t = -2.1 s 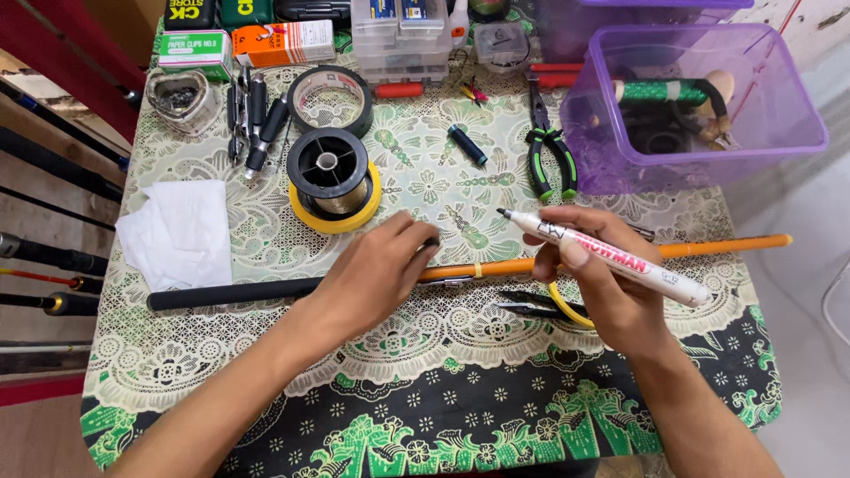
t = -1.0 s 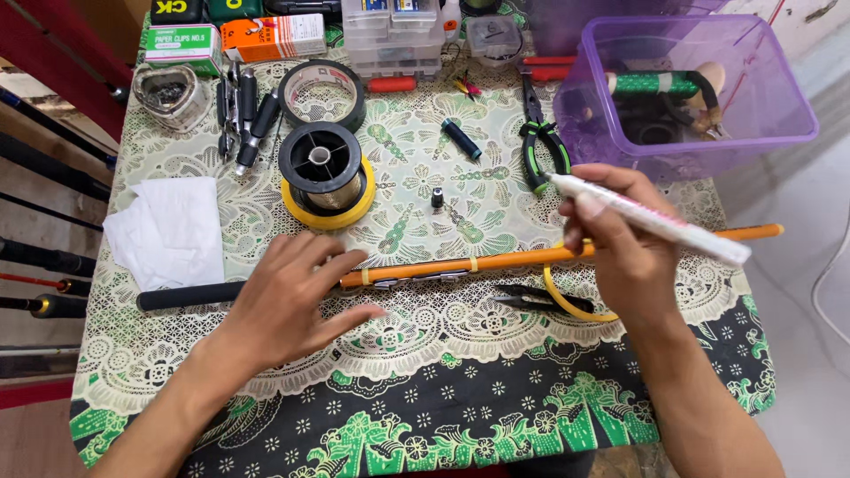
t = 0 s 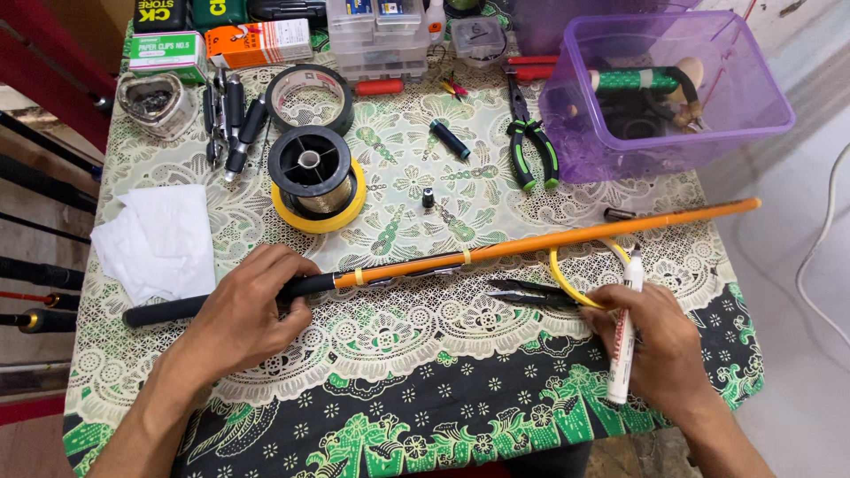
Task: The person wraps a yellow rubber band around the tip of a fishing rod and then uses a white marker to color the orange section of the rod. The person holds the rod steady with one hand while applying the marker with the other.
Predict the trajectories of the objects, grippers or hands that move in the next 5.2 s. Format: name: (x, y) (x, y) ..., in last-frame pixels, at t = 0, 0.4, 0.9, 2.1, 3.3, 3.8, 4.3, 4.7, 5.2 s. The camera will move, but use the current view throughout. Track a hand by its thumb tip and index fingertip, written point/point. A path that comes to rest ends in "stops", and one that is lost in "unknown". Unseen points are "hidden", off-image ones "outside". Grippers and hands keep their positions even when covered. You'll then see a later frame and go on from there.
orange fishing rod with black grip: (453, 259) (455, 261) (459, 278) (458, 269) stops
white Snowman marker: (626, 327) (582, 330) (600, 285) (589, 240) (575, 257) (567, 271) stops
black thread snips: (535, 295) (531, 294) (537, 252) (497, 215) stops
thin yellow tape ring: (591, 274) (600, 258) (587, 246) stops
left hand: (306, 300)/(313, 282) (306, 301)/(313, 284) (308, 312)/(319, 290) (319, 309)/(319, 283) stops
right hand: (585, 313)/(598, 295) (540, 317)/(557, 305) (575, 262)/(580, 255) (537, 238)/(514, 236) (508, 264)/(507, 265) (501, 265)/(494, 253) (500, 263)/(495, 259) (501, 263)/(493, 255) (503, 267)/(500, 262)

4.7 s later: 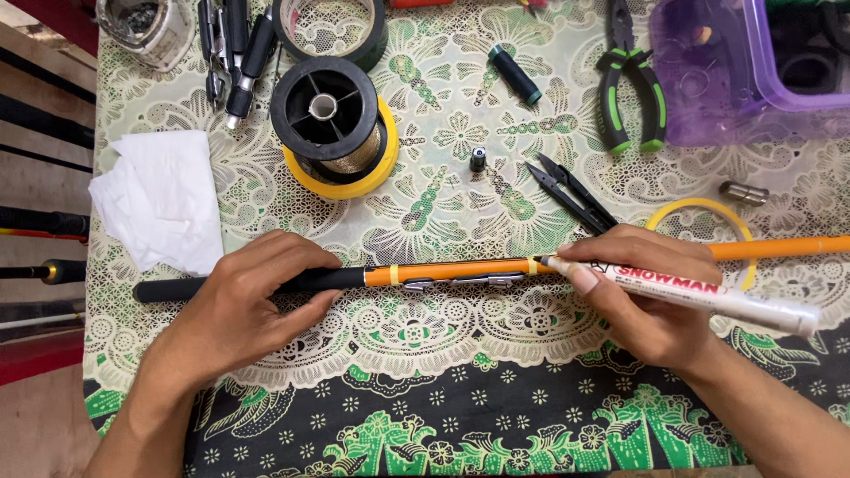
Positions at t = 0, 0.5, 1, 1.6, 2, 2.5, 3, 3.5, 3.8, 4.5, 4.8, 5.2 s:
white Snowman marker: (680, 292) (675, 291) (665, 295) (660, 296) (664, 297) (664, 297) (665, 296) (662, 296) (661, 299) (669, 296) (671, 296) (664, 297)
right hand: (575, 270)/(564, 255) (576, 274)/(571, 264) (568, 270)/(565, 267) (565, 267)/(563, 267) (567, 267)/(562, 267) (572, 268)/(565, 265) (571, 268)/(567, 268) (568, 269)/(562, 265) (564, 271)/(562, 273) (576, 268)/(569, 271) (578, 268)/(571, 265) (572, 265)/(565, 262)

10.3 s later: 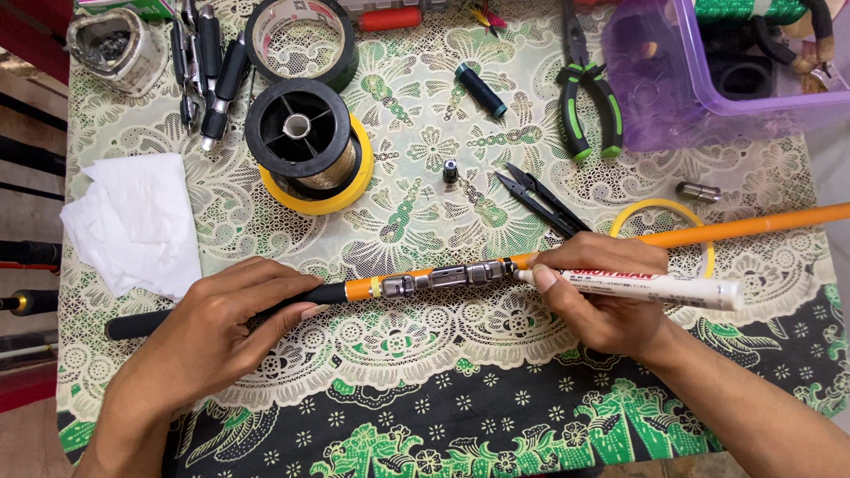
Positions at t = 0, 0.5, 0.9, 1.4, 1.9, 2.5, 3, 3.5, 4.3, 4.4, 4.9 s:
left hand: (314, 316)/(325, 281) (313, 316)/(324, 281) (314, 316)/(326, 281) (311, 315)/(323, 281) (311, 318)/(324, 284) (310, 317)/(325, 282) (310, 316)/(325, 283) (318, 336)/(329, 292) stops

